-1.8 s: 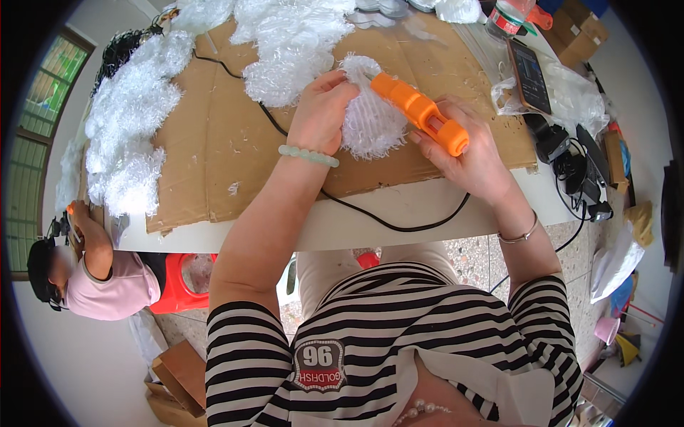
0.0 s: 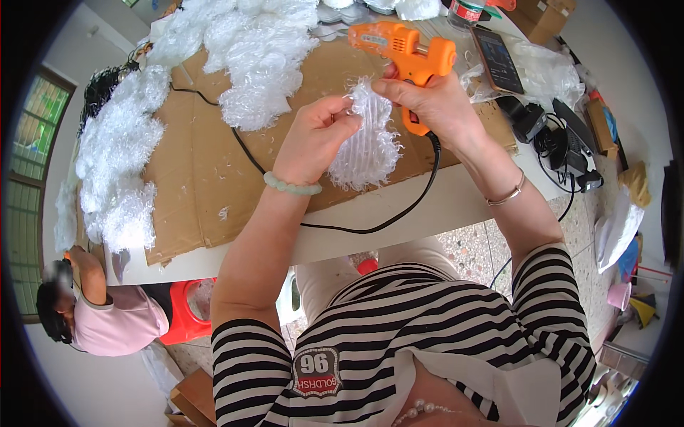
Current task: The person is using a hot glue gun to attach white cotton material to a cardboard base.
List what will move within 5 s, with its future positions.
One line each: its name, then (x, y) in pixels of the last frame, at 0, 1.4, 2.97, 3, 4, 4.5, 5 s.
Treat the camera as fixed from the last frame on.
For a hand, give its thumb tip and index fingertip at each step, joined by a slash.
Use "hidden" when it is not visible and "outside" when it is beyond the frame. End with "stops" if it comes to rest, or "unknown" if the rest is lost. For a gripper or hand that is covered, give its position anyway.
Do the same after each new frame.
orange hot glue gun: (411, 53) (401, 66) (432, 64) (435, 62) (430, 53) (438, 56) (435, 59)
white fluffy fabric piece: (366, 139) (356, 137) (375, 113) (378, 112) (372, 77) stops
left hand: (358, 121)/(359, 108) (347, 98)/(346, 104) (359, 107)/(358, 99) (360, 110)/(360, 103) (346, 98)/(357, 99) (355, 115)/(358, 117) (359, 116)/(361, 120)
right hand: (379, 86)/(388, 75) (373, 96)/(375, 87) (388, 74)/(394, 64) (390, 72)/(396, 62) (394, 72)/(398, 58) (396, 73)/(402, 57) (394, 75)/(398, 61)

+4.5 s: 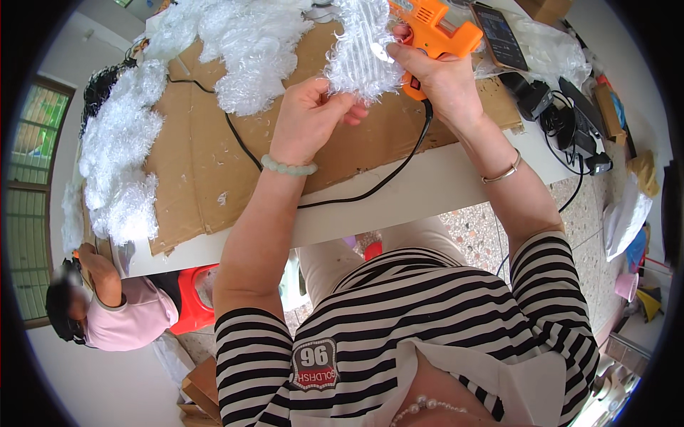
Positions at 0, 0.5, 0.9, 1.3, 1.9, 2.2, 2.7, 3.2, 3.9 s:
orange hot glue gun: (434, 30) (431, 33) (426, 31) (434, 22) (400, 33) (398, 44) (374, 50) (363, 49) (357, 48)
white fluffy fabric piece: (363, 49) (361, 53) (357, 52) (340, 28) hidden hidden hidden hidden hidden
left hand: (351, 94)/(354, 95) (354, 94)/(358, 98) (359, 92)/(359, 97) (306, 61)/(308, 62) (88, 201)/(84, 204) (90, 211)/(86, 211) (200, 93)/(206, 78) (260, 55)/(249, 37) (213, 43)/(211, 33)
right hand: (391, 49)/(396, 32) (388, 51)/(393, 37) (385, 52)/(389, 38) (406, 34)/(406, 30) (382, 50)/(384, 48) (382, 54)/(382, 54) (356, 65)/(355, 63) (347, 70)/(347, 66) (345, 70)/(350, 69)

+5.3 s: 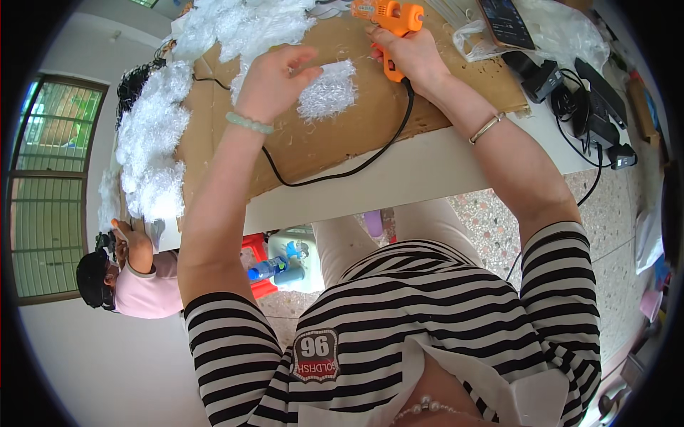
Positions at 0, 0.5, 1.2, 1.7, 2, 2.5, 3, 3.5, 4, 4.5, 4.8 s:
orange hot glue gun: (392, 17) (390, 19) (413, 11) (386, 14) (333, 57) (330, 76) (353, 58) (369, 34) (382, 22) (389, 18) (362, 36)
white fluffy fabric piece: (326, 91) (310, 73) (326, 85) (337, 78) (312, 83) (309, 107) (320, 101) (333, 86) (327, 95) (339, 93) (336, 101)
left hand: (312, 66)/(307, 60) (275, 31)/(279, 28) (322, 42)/(325, 40) (298, 100)/(294, 86) (295, 107)/(297, 91) (301, 138)/(302, 114) (286, 96)/(277, 89) (324, 105)/(313, 100) (327, 120)/(307, 106) (369, 99)/(366, 92) (301, 88)/(299, 77)
right hand: (368, 32)/(371, 35) (368, 33)/(371, 37) (383, 17)/(384, 20) (365, 37)/(369, 38) (333, 80)/(338, 60) (340, 98)/(345, 78) (353, 79)/(362, 62) (366, 57)/(376, 42) (369, 42)/(385, 32) (371, 38)/(388, 31) (361, 55)/(369, 39)

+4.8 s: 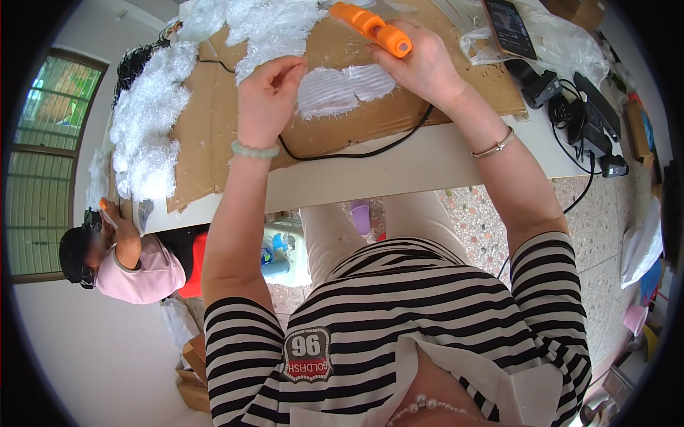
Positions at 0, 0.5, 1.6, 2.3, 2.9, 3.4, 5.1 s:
orange hot glue gun: (376, 30) (363, 50) (450, 78) (437, 87) (423, 102) (418, 96) (425, 99)
small clear plastic piece: hidden hidden hidden hidden hidden (323, 8) (417, 42)
left hand: (311, 73)/(310, 63) (327, 123)/(328, 111) (388, 38)/(385, 24) (393, 42)/(388, 16) (391, 33)/(379, 1) (318, 17)/(318, 2) (311, 101)/(330, 85)
right hand: (373, 48)/(382, 34) (363, 67)/(374, 56) (428, 107)/(433, 90) (426, 118)/(436, 97) (439, 129)/(443, 98) (439, 124)/(441, 92) (418, 30)/(415, 33)

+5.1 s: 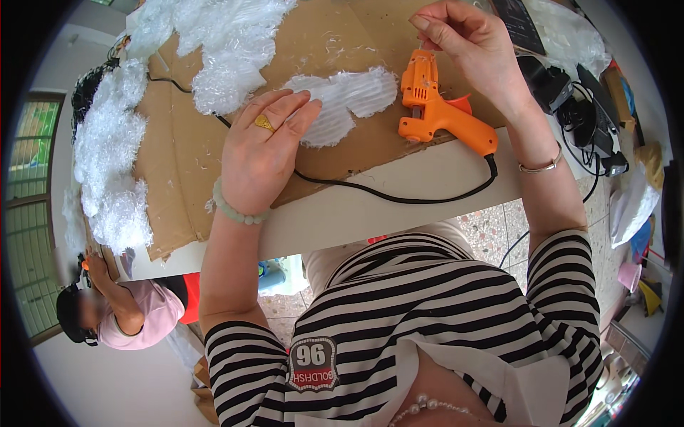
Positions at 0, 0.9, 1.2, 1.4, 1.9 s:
small clear plastic piece: (421, 38) (415, 43) (411, 45) (409, 45) (405, 48)
right hand: (423, 23)/(419, 26) (420, 36)/(415, 34) (417, 37)/(411, 34) (417, 43)/(412, 40) (414, 42)/(402, 34)

